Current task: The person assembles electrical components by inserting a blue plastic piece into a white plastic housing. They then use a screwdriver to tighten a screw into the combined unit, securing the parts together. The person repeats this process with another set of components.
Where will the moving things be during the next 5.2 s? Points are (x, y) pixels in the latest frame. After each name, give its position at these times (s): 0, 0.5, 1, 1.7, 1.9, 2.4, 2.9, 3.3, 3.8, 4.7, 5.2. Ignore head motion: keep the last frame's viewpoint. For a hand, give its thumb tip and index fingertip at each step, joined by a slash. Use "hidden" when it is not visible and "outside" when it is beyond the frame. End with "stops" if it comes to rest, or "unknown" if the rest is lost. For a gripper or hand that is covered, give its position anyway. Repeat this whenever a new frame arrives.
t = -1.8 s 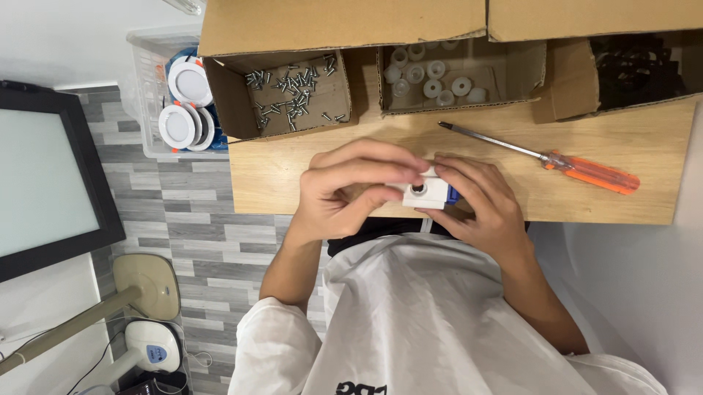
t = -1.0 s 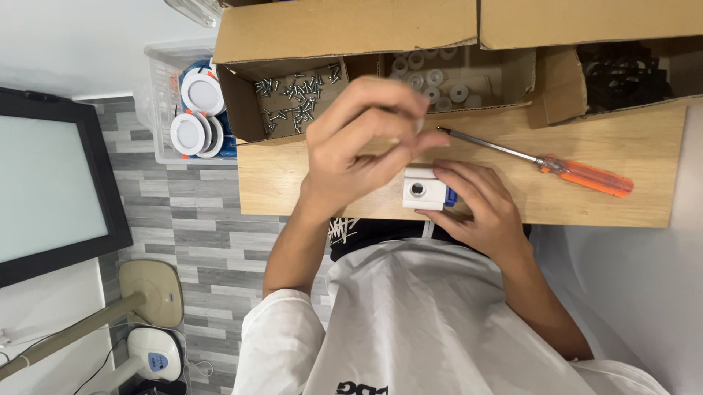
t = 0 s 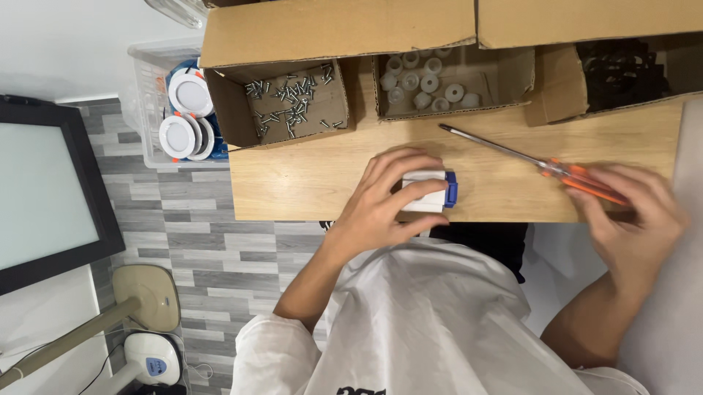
white plastic housing with blue end piece: (427, 191) (412, 168) stops
orange-handled screwdriver: (552, 169) (584, 203) (560, 199) (548, 200) (546, 199) (543, 202) (552, 198) (552, 200) (548, 202) stops
left hand: (448, 221)/(442, 185) (429, 188)/(422, 159) stops
right hand: (570, 180)/(596, 171) (654, 221)/(657, 204) (630, 213)/(636, 200) (613, 206)/(604, 195) (608, 209)/(604, 195) (621, 201)/(593, 195) (598, 223)/(621, 205) (608, 203)/(608, 192) (613, 196)/(597, 195) (603, 215)/(607, 203) (619, 202)/(597, 199)

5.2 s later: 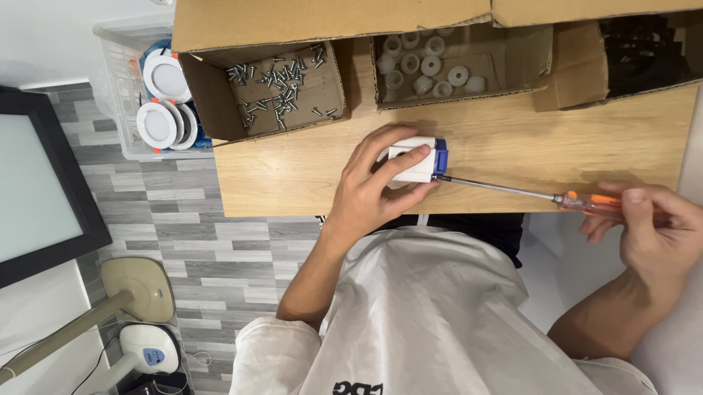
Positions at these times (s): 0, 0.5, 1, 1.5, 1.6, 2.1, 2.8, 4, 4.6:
orange-handled screwdriver: (568, 200) (574, 196) (573, 200) (571, 202) (571, 199) (583, 199) (611, 200) (590, 186) (575, 190)
left hand: (438, 178)/(427, 149) (437, 178)/(426, 150) (437, 177)/(426, 149) (439, 178)/(427, 151) (439, 178)/(426, 150) (443, 184)/(429, 151) (366, 150)/(365, 147) (442, 180)/(439, 158) (446, 184)/(440, 157)
right hand: (633, 191)/(609, 187) (606, 222)/(633, 198) (617, 211)/(635, 198) (623, 200)/(613, 193) (614, 209)/(622, 198) (615, 224)/(645, 232) (648, 224)/(677, 230) (667, 201)/(669, 184) (659, 196)/(642, 179)

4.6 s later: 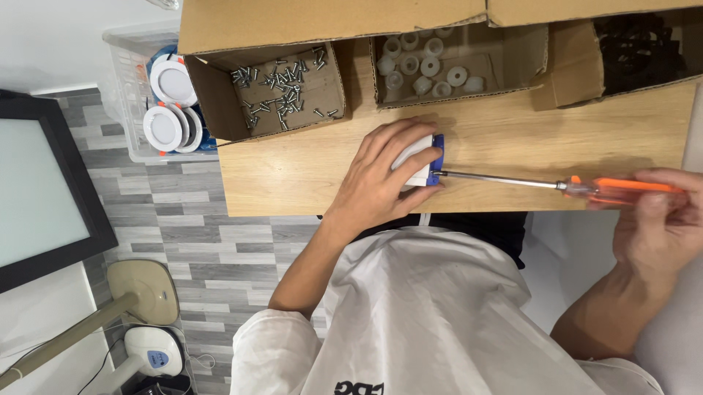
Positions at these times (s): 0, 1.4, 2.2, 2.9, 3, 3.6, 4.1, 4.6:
left hand: (443, 180)/(436, 154) (442, 179)/(436, 153) (444, 179)/(436, 153) (443, 180)/(435, 152) (444, 180)/(435, 152) (438, 182)/(437, 153) (430, 172)/(436, 153) (430, 171)/(433, 156)
right hand: (655, 191)/(639, 175) (602, 208)/(620, 199) (597, 212)/(623, 202) (594, 211)/(613, 197) (611, 207)/(605, 185) (597, 213)/(620, 201) (604, 201)/(615, 190) (615, 187)/(604, 176)

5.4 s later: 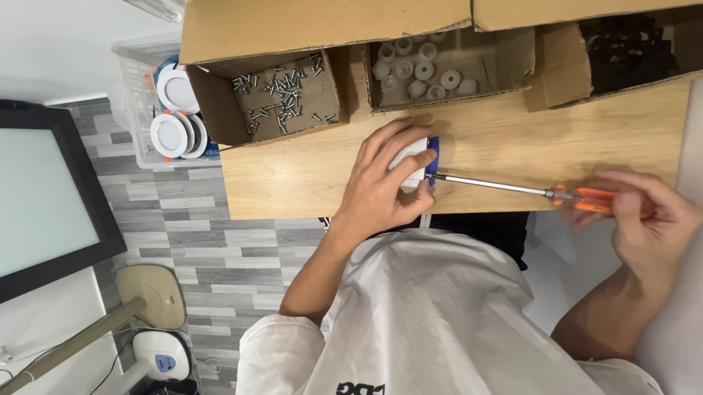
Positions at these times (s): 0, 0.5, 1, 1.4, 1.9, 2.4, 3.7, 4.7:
orange-handled screwdriver: (559, 195) (577, 195) (602, 197) (601, 188) (596, 186) (580, 187) (568, 194) (561, 198)
small silver screw: (431, 176) (432, 174) (347, 143) hidden hidden hidden hidden hidden
left hand: (424, 175)/(430, 160) (436, 174)/(431, 165) (346, 148)/(338, 146) (387, 174)/(376, 156) (442, 186)/(422, 140) (434, 174)/(423, 160) (430, 185)/(429, 171) (425, 184)/(438, 169)
right hand: (614, 197)/(598, 176) (620, 214)/(633, 205) (653, 220)/(665, 208) (646, 218)/(665, 200) (667, 203)/(672, 182) (650, 203)/(656, 186) (644, 195)/(629, 187) (594, 222)/(609, 209)

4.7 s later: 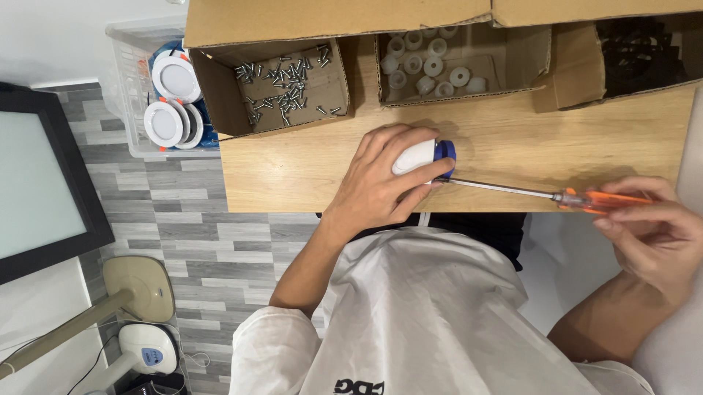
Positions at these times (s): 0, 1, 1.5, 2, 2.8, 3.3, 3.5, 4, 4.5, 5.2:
right hand: (599, 224)/(615, 211) (619, 192)/(595, 188) (599, 220)/(622, 198) (602, 211)/(612, 203) (597, 220)/(619, 202) (613, 205)/(614, 196) (611, 218)/(630, 204) (613, 204)/(606, 195) (627, 197)/(598, 189) (612, 217)/(610, 191)

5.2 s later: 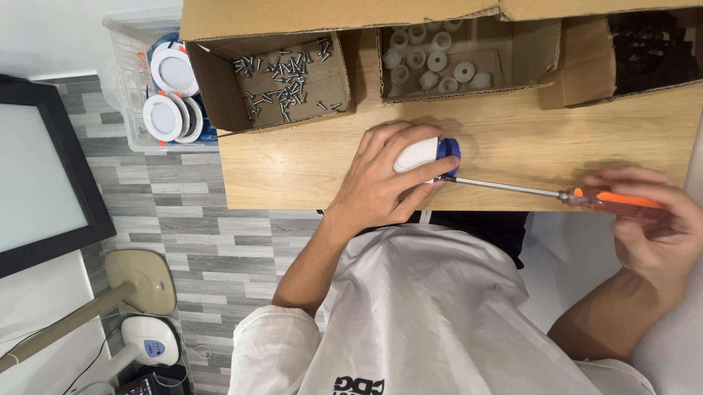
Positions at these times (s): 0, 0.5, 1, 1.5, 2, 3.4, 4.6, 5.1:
orange-handled screwdriver: (572, 196) (573, 197) (573, 201) (571, 200) (578, 200) (599, 201) (579, 191) (571, 193)
left hand: (438, 177)/(456, 162) (438, 176)/(456, 162) (440, 177)/(457, 162) (435, 174)/(457, 160) (435, 173)/(456, 161) (368, 151)/(356, 143) (444, 176)/(442, 156) (441, 176)/(447, 157)
right hand: (618, 216)/(617, 189) (608, 212)/(622, 198) (615, 206)/(612, 194) (620, 196)/(607, 190) (614, 216)/(624, 206) (642, 225)/(658, 216) (651, 209)/(650, 189) (644, 191)/(621, 187)

